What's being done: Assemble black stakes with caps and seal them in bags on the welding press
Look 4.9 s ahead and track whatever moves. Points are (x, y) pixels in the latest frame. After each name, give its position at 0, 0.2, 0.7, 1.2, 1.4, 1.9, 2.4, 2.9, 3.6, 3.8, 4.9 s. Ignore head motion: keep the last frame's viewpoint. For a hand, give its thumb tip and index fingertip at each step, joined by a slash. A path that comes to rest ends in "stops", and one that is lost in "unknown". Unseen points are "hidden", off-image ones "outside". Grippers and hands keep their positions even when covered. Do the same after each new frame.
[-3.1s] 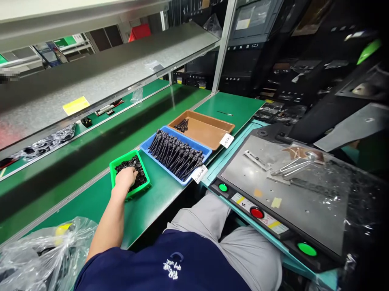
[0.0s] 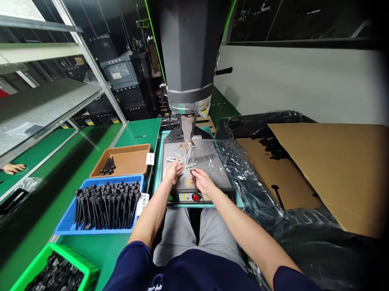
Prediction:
black plastic stake: (195, 184) (190, 179) (194, 153) (188, 146) (188, 147) (188, 146) (188, 151) stops
left hand: (178, 158)/(179, 161) (180, 156)/(181, 160) (175, 153)/(173, 154) (177, 148)/(174, 150) (176, 148)/(174, 150) (177, 148)/(174, 151) (177, 153)/(174, 155) (175, 152)/(171, 156) (173, 154)/(171, 155) (167, 160)/(163, 161) (167, 195)/(161, 188)
right hand: (190, 171)/(192, 170) (188, 163)/(188, 163) (192, 154)/(193, 149) (188, 145)/(189, 141) (187, 145)/(189, 141) (188, 145)/(189, 141) (200, 153)/(200, 150) (198, 155)/(197, 152) (199, 169)/(198, 169) (206, 180)/(204, 179) (227, 199)/(233, 199)

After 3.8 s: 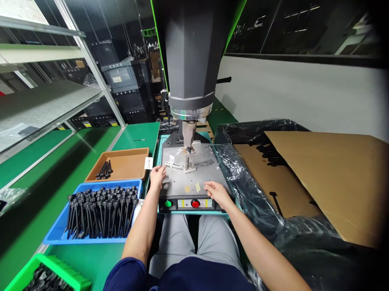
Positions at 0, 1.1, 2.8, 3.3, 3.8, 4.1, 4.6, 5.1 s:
black plastic stake: (188, 157) (188, 157) hidden hidden hidden (190, 196) (191, 203) (116, 223)
left hand: (166, 165)/(162, 166) (166, 202)/(159, 193) (177, 161)/(173, 159) unknown
right hand: (205, 186)/(204, 185) (226, 206)/(232, 206) (186, 154)/(188, 153) unknown

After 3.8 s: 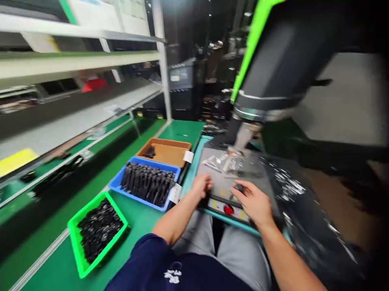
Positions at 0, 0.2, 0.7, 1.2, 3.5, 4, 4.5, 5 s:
black plastic stake: hidden (236, 194) (237, 198) (160, 190) hidden hidden hidden hidden
small black cap: hidden hidden hidden hidden hidden hidden (194, 194) (221, 205)
left hand: (212, 171)/(216, 179) (230, 198)/(227, 189) (234, 208)/(234, 207) (162, 191)/(163, 190) (113, 223)/(112, 217) (106, 213)/(108, 213) (195, 199)/(194, 190) (223, 213)/(224, 202)

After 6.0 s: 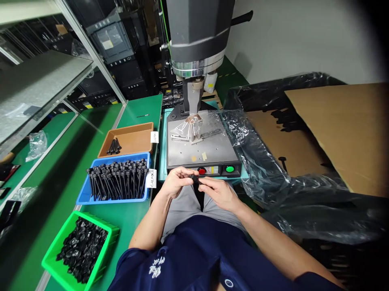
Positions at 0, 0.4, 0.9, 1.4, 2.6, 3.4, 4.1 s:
black plastic stake: (198, 181) (203, 177) (215, 182) (196, 149) hidden (203, 122) (195, 119)
clear plastic film: (196, 129) (196, 129) (196, 129) (196, 129) (211, 123) (205, 127) (200, 127)
left hand: (193, 182)/(191, 174) (198, 177)/(195, 170) (201, 167)/(199, 163) (177, 135)/(176, 137) (190, 137)/(181, 129) (192, 132)/(183, 125) (189, 130)/(182, 123)
right hand: (201, 185)/(198, 190) (202, 182)/(196, 181) (206, 165)/(200, 165) (193, 135)/(194, 135) (231, 94)/(231, 96) (202, 125)/(201, 121) (195, 119)/(194, 115)

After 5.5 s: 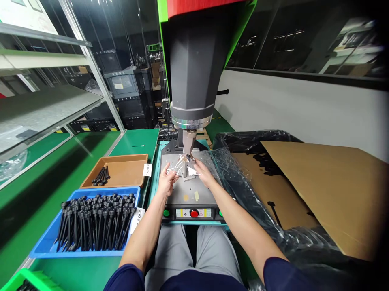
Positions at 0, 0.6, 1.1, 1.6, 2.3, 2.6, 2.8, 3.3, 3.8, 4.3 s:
black plastic stake: (188, 162) (186, 165) (186, 165) (186, 165) (186, 165) (186, 165) (186, 165) (186, 165) (187, 161) (192, 190)
left hand: (176, 171)/(169, 164) (175, 171)/(169, 165) (163, 191)/(156, 184) (164, 211)/(158, 202) (169, 188)/(165, 184) (174, 173)/(174, 174) (177, 170)/(174, 168) (179, 169)/(174, 164) (179, 165)/(175, 160) (179, 170)/(174, 167)
right hand: (193, 164)/(192, 158) (192, 169)/(190, 165) (223, 199)/(224, 195) (224, 213)/(232, 201) (224, 212)/(232, 202) (214, 197)/(214, 192) (196, 182)/(197, 178) (196, 162)/(196, 162) (187, 157)/(187, 156) (190, 187)/(194, 181)

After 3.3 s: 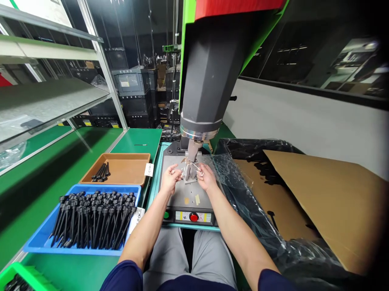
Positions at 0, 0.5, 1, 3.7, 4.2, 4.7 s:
black plastic stake: (190, 167) (192, 163) (197, 193) hidden hidden hidden
small black cap: hidden hidden hidden hidden (88, 243) (172, 210)
left hand: (183, 170)/(177, 165) (183, 167)/(178, 162) (183, 172)/(177, 168) outside (93, 248)/(93, 236) (175, 216)/(175, 207)
right hand: (200, 165)/(199, 165) (191, 160)/(191, 158) (193, 190)/(197, 184) unknown

